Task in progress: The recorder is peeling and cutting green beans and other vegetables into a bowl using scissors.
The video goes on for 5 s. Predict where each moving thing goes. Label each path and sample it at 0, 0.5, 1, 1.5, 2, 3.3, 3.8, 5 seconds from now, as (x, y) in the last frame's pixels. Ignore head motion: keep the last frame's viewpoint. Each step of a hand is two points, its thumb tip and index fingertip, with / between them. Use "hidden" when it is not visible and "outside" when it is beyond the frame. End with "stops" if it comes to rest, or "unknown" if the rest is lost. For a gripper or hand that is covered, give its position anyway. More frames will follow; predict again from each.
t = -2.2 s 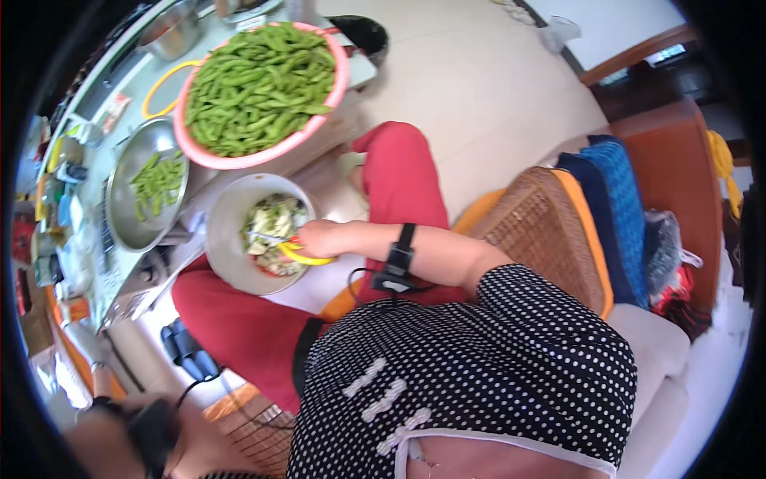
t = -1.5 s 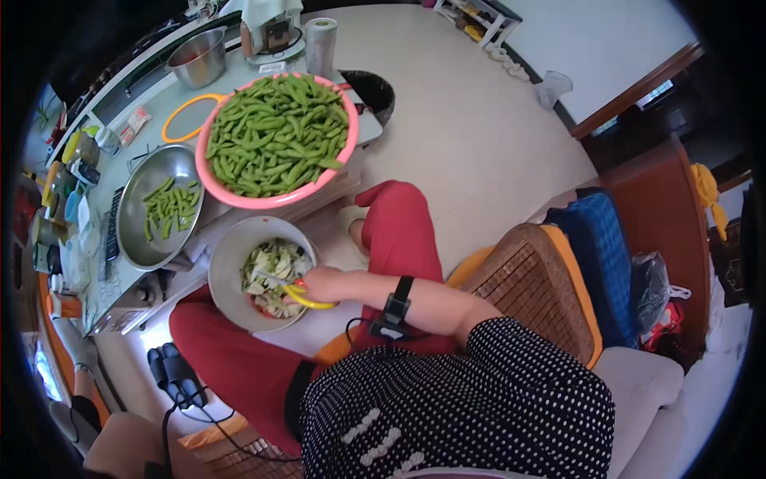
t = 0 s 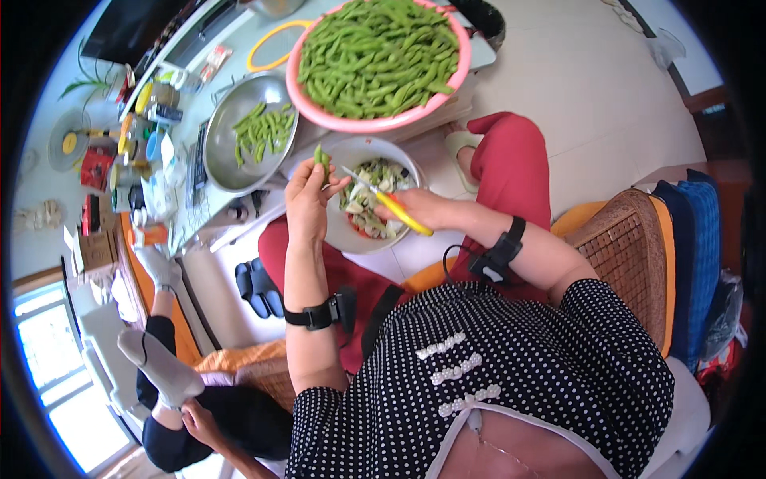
yellow-handled scissors: (385, 200) (386, 205) (388, 206) (394, 197) (391, 198) (387, 212) (383, 196) (398, 215)
green bean pod: (322, 162) (327, 185) (338, 186) (345, 187) (356, 189) hidden hidden hidden
left hand: (321, 166)/(329, 160) (336, 192)/(335, 187) (345, 194)/(345, 189) (350, 194)/(352, 193) (362, 195)/(366, 192) (318, 100)/(325, 87) (296, 120)/(304, 116) (279, 136)/(251, 116)
right hand: (378, 215)/(391, 215) (376, 214)/(393, 230) (378, 212)/(401, 230) (384, 201)/(406, 228) (378, 205)/(397, 224) (381, 229)/(410, 219) (377, 216)/(399, 211) (403, 226)/(418, 218)

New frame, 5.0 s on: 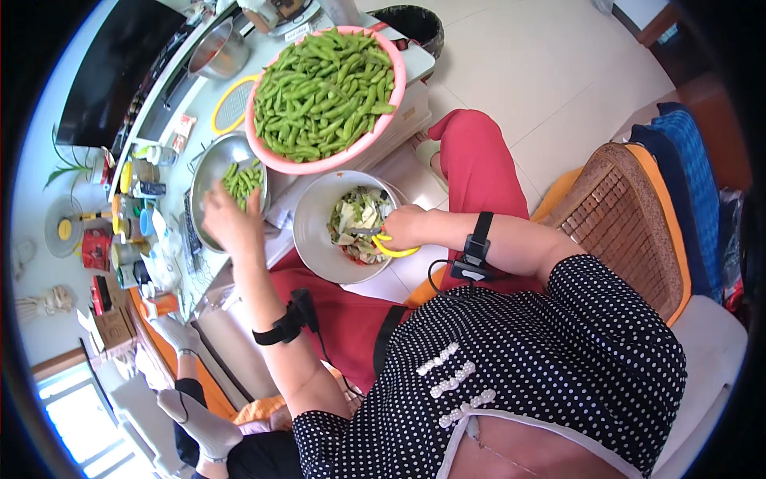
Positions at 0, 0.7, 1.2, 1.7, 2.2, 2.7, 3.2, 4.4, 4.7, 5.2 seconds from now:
yellow-handled scissors: (379, 238) (368, 243) (373, 243) (356, 218) (363, 207) (352, 219) (368, 231) (363, 224) (357, 237) (354, 227)
small bunch of green bean pods: hidden (312, 125) (288, 136) (284, 212) (337, 235) (336, 232) (328, 235) hidden hidden (342, 257)
left hand: (249, 194)/(218, 182) (317, 133)/(311, 123) (289, 127)/(279, 126) (279, 216)/(278, 211) (341, 229)/(339, 227) (340, 228)/(342, 224) (334, 233)/(340, 230) (343, 228)/(349, 226) (341, 231)/(350, 217) (334, 241)/(341, 240)
right hand: (387, 248)/(399, 236) (381, 254)/(389, 242) (383, 253)/(391, 241) (350, 232)/(369, 243) (362, 237)/(367, 236) (343, 236)/(362, 246) (358, 243)/(383, 249) (365, 243)/(377, 239) (358, 247)/(348, 239) (358, 239)/(362, 226)

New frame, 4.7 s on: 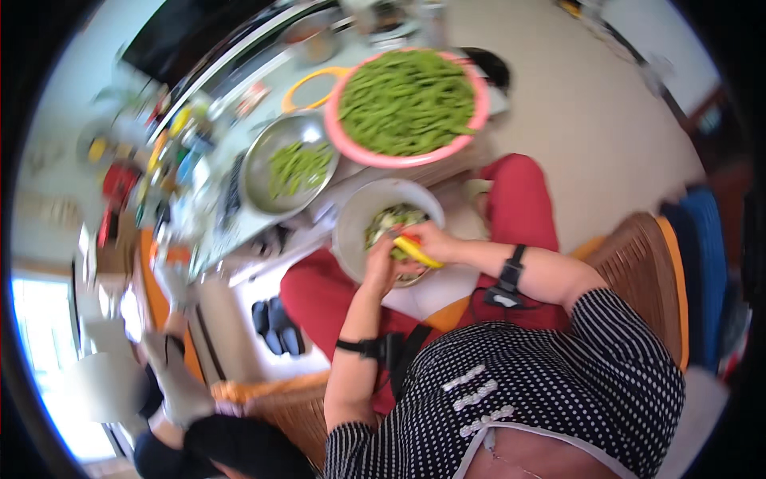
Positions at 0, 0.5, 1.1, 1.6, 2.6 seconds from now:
small bunch of green bean pods: hidden (384, 259) (360, 238) (372, 242) hidden
left hand: (392, 234)/(401, 224) (382, 242)/(388, 242) (354, 229)/(355, 229) (375, 232)/(377, 230) (377, 115)/(375, 101)
right hand: (403, 253)/(394, 244) (405, 246)/(411, 236) (398, 253)/(407, 267) (401, 240)/(418, 269) (400, 267)/(424, 274)

